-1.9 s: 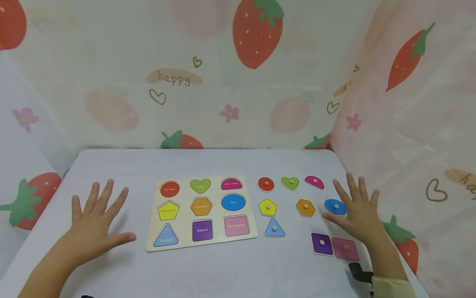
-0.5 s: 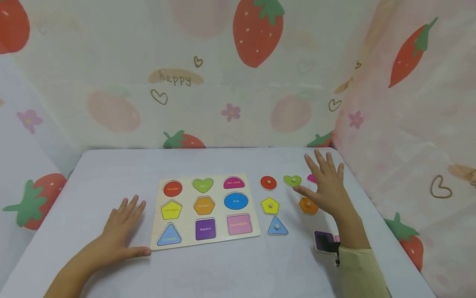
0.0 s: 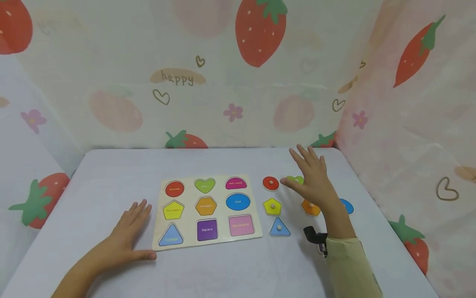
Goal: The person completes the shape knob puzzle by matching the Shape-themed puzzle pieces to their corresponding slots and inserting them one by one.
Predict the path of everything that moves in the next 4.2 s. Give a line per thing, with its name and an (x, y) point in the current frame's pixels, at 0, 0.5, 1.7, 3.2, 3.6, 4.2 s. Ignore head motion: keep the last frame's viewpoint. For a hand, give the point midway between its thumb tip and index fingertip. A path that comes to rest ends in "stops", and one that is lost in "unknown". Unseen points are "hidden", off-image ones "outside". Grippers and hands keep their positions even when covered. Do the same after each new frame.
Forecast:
red circle puzzle piece: (271, 183) (271, 183) (270, 183) (263, 180) (246, 177) (217, 179)
right hand: (279, 165) (272, 169) (267, 182) (258, 178) (242, 175) (215, 177)

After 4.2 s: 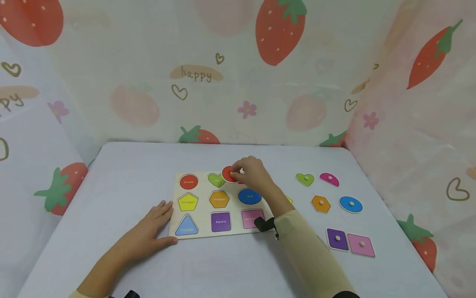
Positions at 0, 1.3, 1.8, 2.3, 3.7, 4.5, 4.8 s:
red circle puzzle piece: (231, 174) (187, 181) stops
right hand: (228, 172) (188, 177) (188, 178) (188, 178) (186, 178) (199, 176) (214, 176)

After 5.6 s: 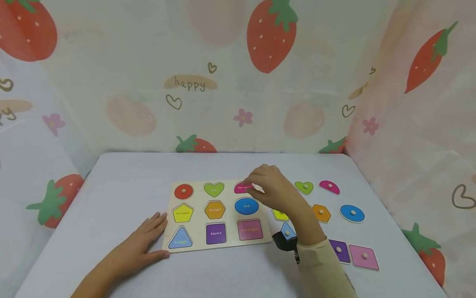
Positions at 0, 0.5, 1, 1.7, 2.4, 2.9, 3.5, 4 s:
green heart puzzle piece: (303, 188) (303, 188) (303, 188) (303, 188) (303, 187) (302, 186) (296, 177) (281, 176)
right hand: (242, 187) (265, 170) (289, 166) (296, 179) (297, 183) (297, 181) (291, 174) (277, 173)

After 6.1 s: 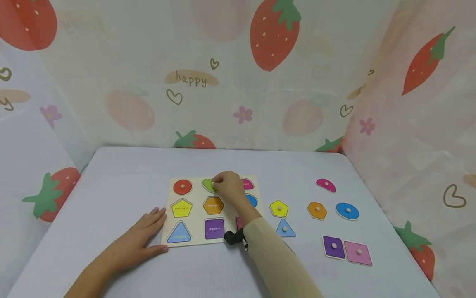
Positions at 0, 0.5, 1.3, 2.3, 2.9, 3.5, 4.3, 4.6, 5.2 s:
right hand: (211, 180) (211, 180) (212, 182) (219, 186) (231, 183) (262, 168) (315, 161) (319, 170) (318, 181)

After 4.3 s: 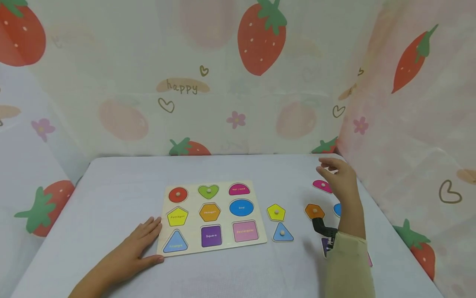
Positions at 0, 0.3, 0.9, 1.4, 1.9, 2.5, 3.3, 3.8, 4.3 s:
magenta half-circle puzzle piece: (322, 185) (322, 185) (321, 185) (320, 186) (318, 188) (308, 169) (257, 176) (243, 184) (237, 188)
right hand: (310, 162) (315, 171) (314, 182) (313, 183) (311, 184) (302, 167) (254, 173) (242, 181) (236, 182)

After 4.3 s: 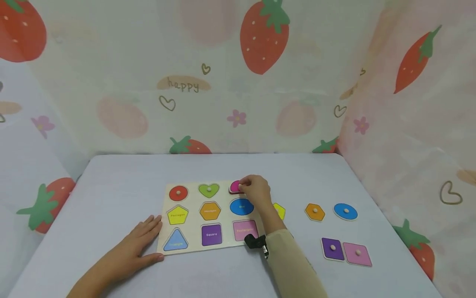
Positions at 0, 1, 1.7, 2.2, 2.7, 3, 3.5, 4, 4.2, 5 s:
right hand: (237, 181) (236, 183) (237, 178) (239, 177) (256, 189) (260, 195) (268, 201) (272, 207) stops

